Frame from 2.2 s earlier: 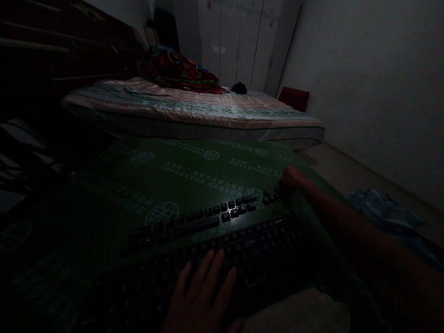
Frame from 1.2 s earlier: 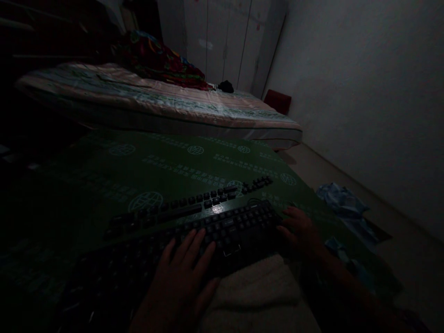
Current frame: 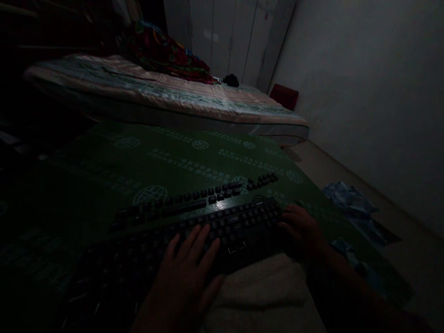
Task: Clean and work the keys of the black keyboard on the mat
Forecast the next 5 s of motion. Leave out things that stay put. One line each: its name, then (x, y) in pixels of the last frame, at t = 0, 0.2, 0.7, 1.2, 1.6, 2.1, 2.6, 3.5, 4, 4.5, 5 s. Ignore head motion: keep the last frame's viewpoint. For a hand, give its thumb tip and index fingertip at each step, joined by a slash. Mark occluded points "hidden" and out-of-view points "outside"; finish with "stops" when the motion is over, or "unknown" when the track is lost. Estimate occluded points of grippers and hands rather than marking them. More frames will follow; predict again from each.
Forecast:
right hand: (282, 222)/(280, 221) (284, 223)/(281, 220) (285, 221)/(280, 219) (284, 220)/(280, 221) (286, 219)/(279, 220) (283, 221)/(280, 224) (283, 228)/(277, 223) (282, 231)/(278, 222) (298, 223)/(293, 213) (275, 331)/(265, 311) (252, 323)/(245, 313)

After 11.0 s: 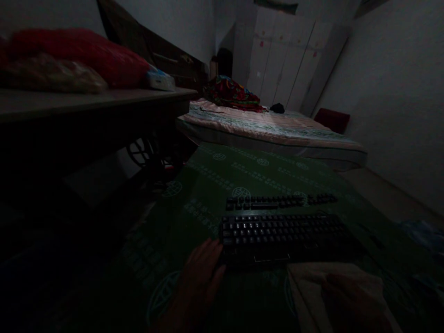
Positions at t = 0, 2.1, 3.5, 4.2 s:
black keycap: (230, 206) (232, 205) (235, 268) (227, 262)
left hand: (219, 267)/(224, 247) (220, 276)/(225, 251) (230, 283)/(238, 273) (223, 271)/(229, 264)
right hand: (330, 300)/(320, 289) (237, 203)/(234, 203) (252, 276)/(244, 278) (245, 262)/(238, 262)

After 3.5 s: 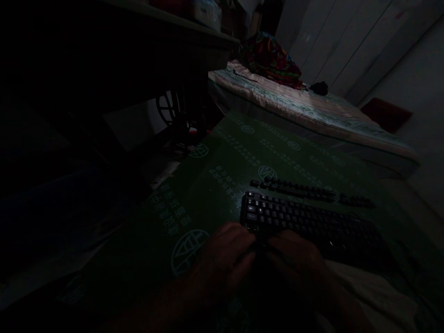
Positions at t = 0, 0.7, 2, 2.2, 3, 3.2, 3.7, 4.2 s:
black keycap: (261, 241) (253, 233) hidden hidden hidden hidden hidden hidden
left hand: (251, 252)/(261, 246) (244, 239)/(249, 234) (242, 240)/(248, 231) (243, 238)/(248, 232) (243, 240)/(253, 227) stops
right hand: (273, 252)/(263, 251) (267, 237)/(260, 235) (260, 227)/(252, 225) (261, 227)/(252, 225) (261, 226)/(252, 224) (261, 226)/(252, 224) (263, 234)/(253, 228) (255, 238)/(252, 233)

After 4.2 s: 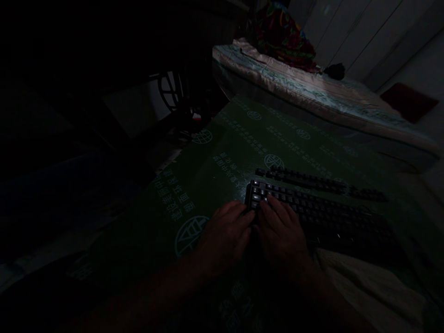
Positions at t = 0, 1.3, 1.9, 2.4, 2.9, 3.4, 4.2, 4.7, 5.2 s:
left hand: (246, 228)/(256, 218) (247, 229)/(256, 216) (250, 231)/(257, 215) (247, 230)/(256, 216) (248, 230)/(257, 213) (248, 230)/(256, 208) (247, 231)/(255, 208) (247, 228)/(256, 211) (248, 230)/(259, 215)
right hand: (258, 226)/(255, 221) (264, 226)/(263, 217) (264, 226)/(264, 217) (263, 226)/(263, 217) (262, 227)/(262, 216) (258, 229)/(260, 215) (254, 229)/(258, 216) (298, 212)/(293, 201) (270, 225)/(268, 216)

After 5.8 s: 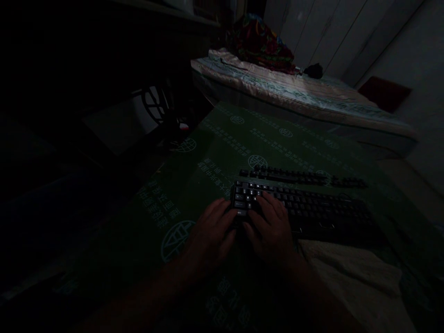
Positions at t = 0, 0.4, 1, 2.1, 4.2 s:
right hand: (247, 223)/(248, 213) (246, 222)/(245, 215) (246, 222)/(245, 214) (298, 197)/(290, 193) (259, 167)/(257, 165)

